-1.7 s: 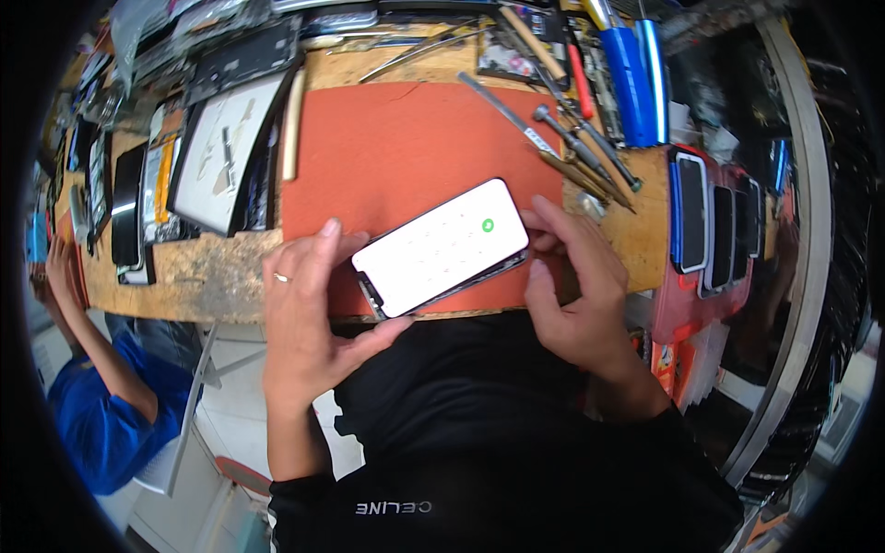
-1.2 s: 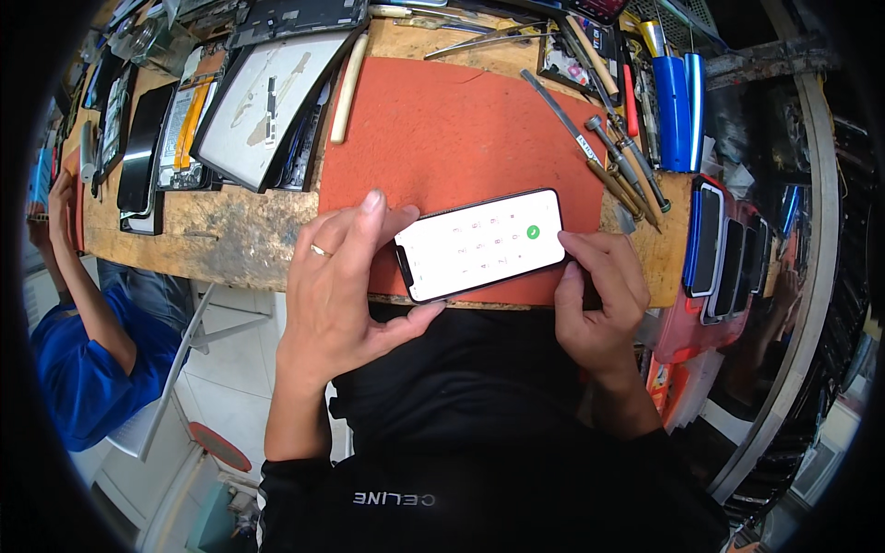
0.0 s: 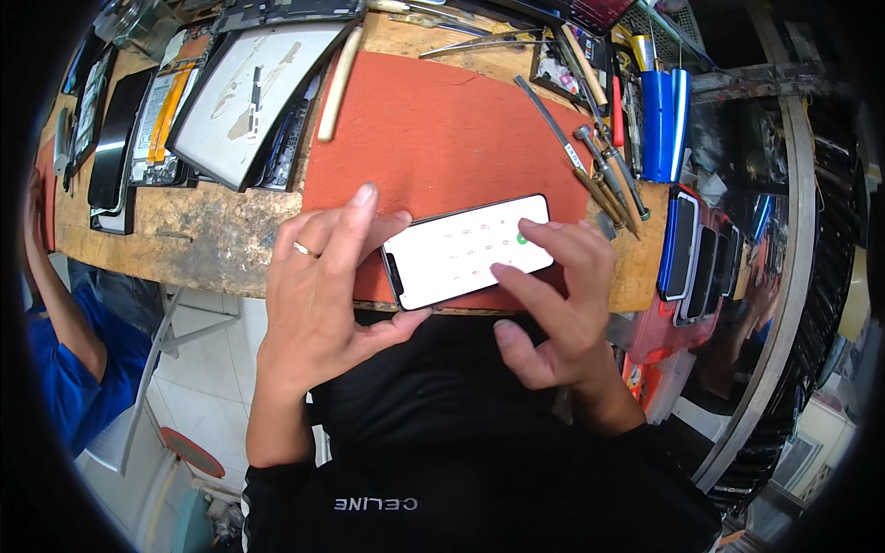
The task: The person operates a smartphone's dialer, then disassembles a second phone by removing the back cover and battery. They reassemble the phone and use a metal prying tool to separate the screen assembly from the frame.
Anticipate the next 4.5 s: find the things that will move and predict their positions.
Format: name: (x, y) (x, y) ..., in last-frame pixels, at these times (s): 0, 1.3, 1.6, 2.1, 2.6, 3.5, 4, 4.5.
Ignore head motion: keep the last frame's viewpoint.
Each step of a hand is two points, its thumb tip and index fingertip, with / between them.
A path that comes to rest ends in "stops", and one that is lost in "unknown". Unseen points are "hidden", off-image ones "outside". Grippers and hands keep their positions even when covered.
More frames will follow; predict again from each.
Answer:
silver iPhone with loose screen: (467, 253) (468, 249) (470, 252) (469, 270) (529, 229) (594, 202) (587, 213) (565, 65)
black phone display panel: (288, 10) (288, 10) (288, 10) (288, 10) outside (283, 40) (300, 37) (288, 30)
left hand: (414, 300)/(375, 179) (400, 301)/(359, 181) (400, 300)/(360, 179) (409, 318)/(403, 195) (269, 44)/(275, 9) outside outside outside
right hand: (501, 327)/(508, 271) (549, 287)/(579, 206) (518, 290)/(545, 192) (507, 309)/(497, 235) (585, 314)/(527, 206) (650, 253)/(569, 177) (641, 264)/(565, 191) (529, 134)/(596, 61)

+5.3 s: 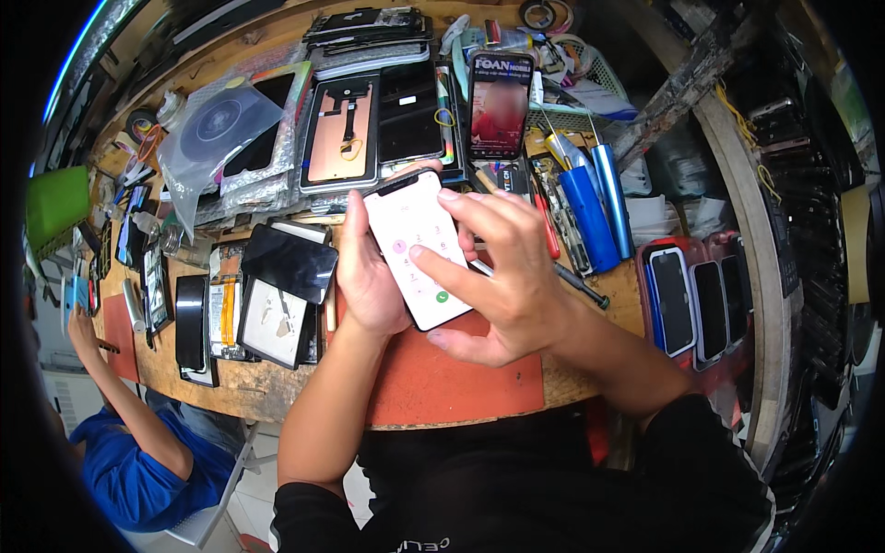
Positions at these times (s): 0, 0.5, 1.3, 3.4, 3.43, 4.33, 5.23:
silver iPhone with loose screen: (420, 249) (412, 256) (388, 245) (377, 242) (376, 236) (373, 232) (358, 230)
left hand: (340, 191)/(430, 162) (333, 202)/(426, 169) (298, 194)/(390, 146) (290, 196)/(374, 144) (288, 195)/(373, 142) (283, 198)/(356, 144) (269, 203)/(333, 139)
right hand: (437, 328)/(418, 250) (434, 344)/(417, 265) (448, 346)/(438, 276) (455, 350)/(433, 309) (457, 339)/(436, 301) (467, 290)/(451, 233) (457, 311)/(423, 274)

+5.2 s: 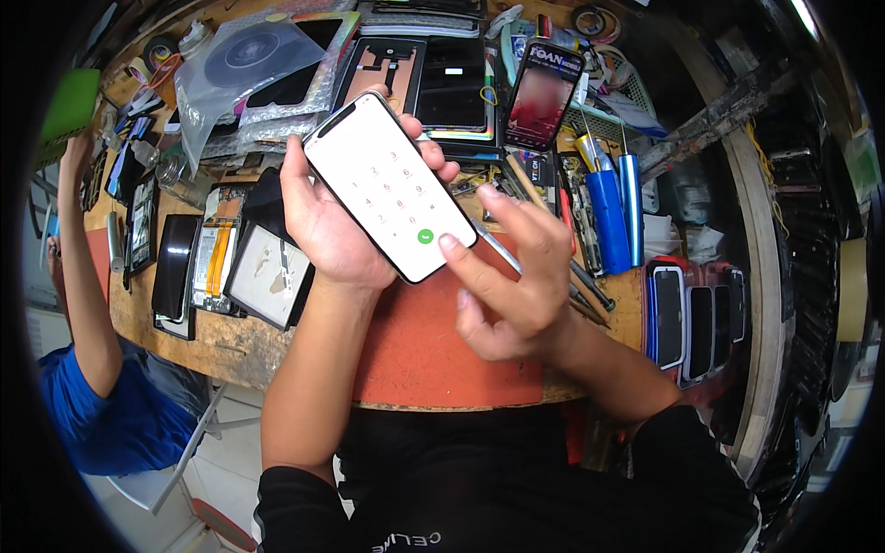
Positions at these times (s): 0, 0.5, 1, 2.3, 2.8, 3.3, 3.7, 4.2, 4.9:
silver iPhone with loose screen: (390, 187) (385, 183) (385, 186) (411, 193) (427, 206) (431, 212) (430, 210) (420, 215) (436, 223)
left hand: (297, 140)/(383, 86) (288, 139)/(376, 79) (275, 147)/(388, 81) (314, 144)/(412, 99) (325, 163)/(438, 120) (323, 165)/(440, 121) (341, 152)/(445, 128) (346, 138)/(435, 125) (369, 150)/(457, 141)
right hand: (476, 290)/(453, 243) (496, 272)/(490, 217) unknown

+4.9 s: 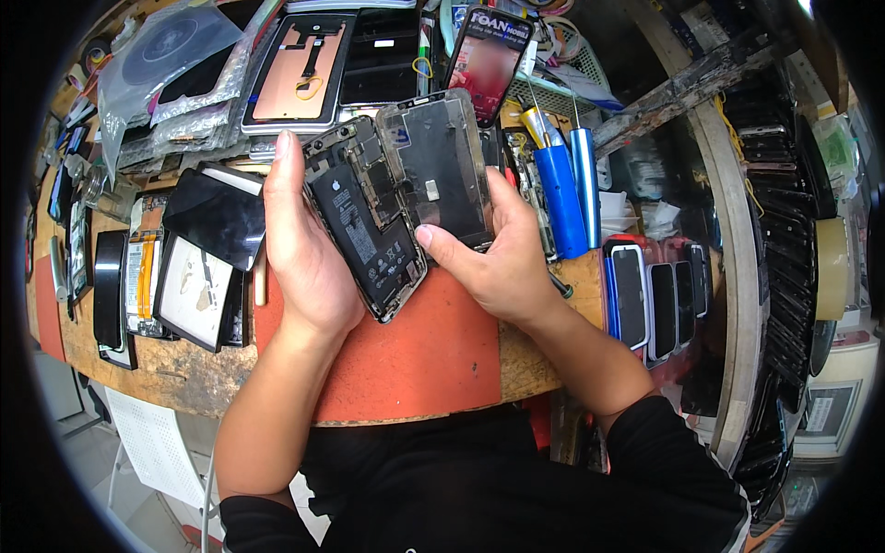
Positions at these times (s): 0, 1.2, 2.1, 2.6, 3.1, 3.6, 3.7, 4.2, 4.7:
silver iPhone with loose screen: (362, 217) (374, 225) (367, 218) (333, 206) stops
left hand: (279, 137)/(382, 118) (291, 147)/(385, 125) (261, 155)/(354, 123) (226, 149)/(319, 107) (226, 151)/(312, 107) (229, 149)/(308, 99) (228, 146)/(310, 96) (228, 151)/(311, 103) (225, 156)/(310, 104)
right hand: (420, 232)/(433, 168) (426, 230)/(430, 180) (465, 224)/(453, 191) (439, 224)/(437, 177) (427, 234)/(439, 162) (434, 242)/(437, 164) (434, 248)/(435, 166) (430, 240)/(437, 172) (427, 235)/(432, 177)

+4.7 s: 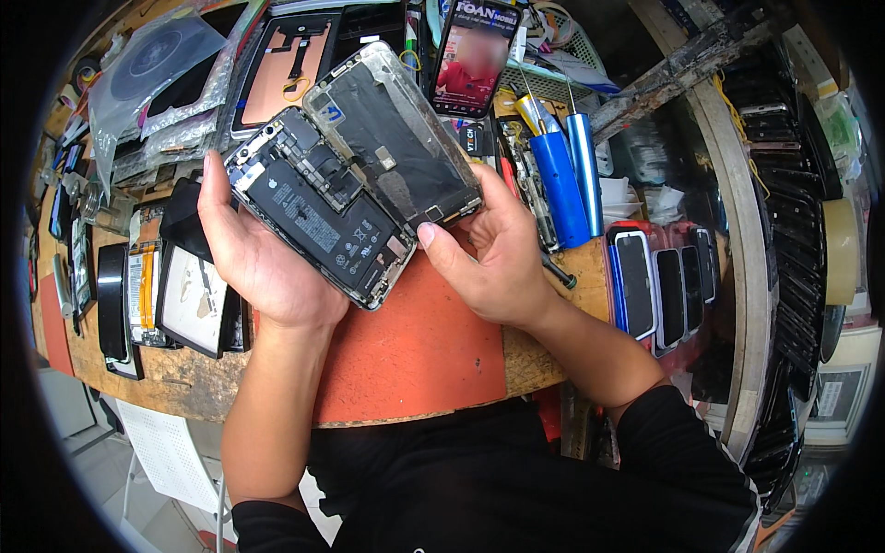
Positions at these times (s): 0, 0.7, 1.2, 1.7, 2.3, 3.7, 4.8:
left hand: (213, 164)/(294, 106) (212, 162)/(297, 104) (212, 168)/(291, 111) (199, 182)/(279, 113) (164, 240)/(264, 135) (200, 160)/(310, 94) (208, 143)/(326, 87)
right hand: (422, 231)/(424, 171) (416, 241)/(428, 161) (421, 241)/(439, 150) (423, 241)/(444, 153) (425, 244)/(460, 181) (385, 314)/(415, 195) (413, 356)/(386, 288)

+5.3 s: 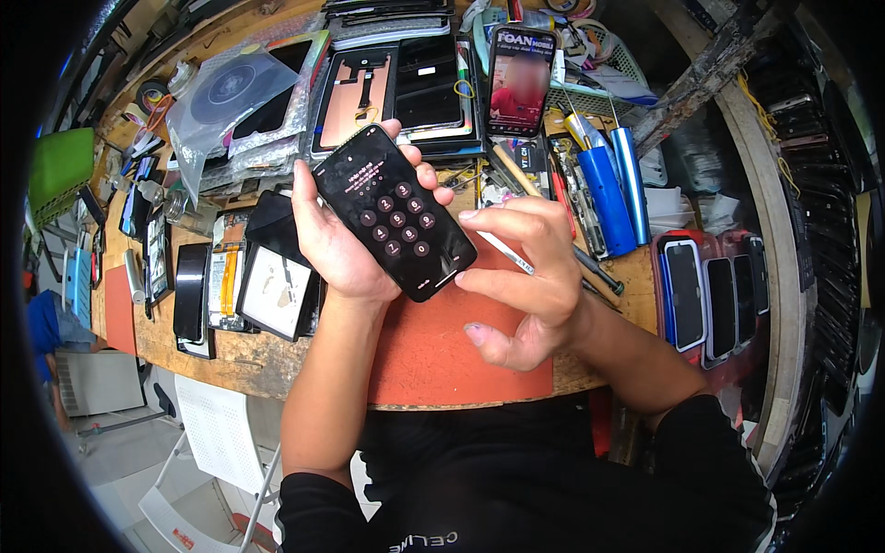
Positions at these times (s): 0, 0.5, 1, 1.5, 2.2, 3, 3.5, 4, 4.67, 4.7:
silver iPhone with loose screen: (393, 212) (393, 212) (397, 215) (396, 215) (398, 214) (395, 212) (408, 217) (434, 230) (423, 233) (423, 233)
right hand: (480, 331)/(470, 277) (485, 319)/(474, 263) (477, 316)/(454, 244) (494, 304)/(457, 235) (499, 314)/(463, 269) (517, 258)/(493, 241) (467, 324)/(430, 263) (457, 311)/(450, 222) (456, 323)/(449, 238) (457, 321)/(450, 238)

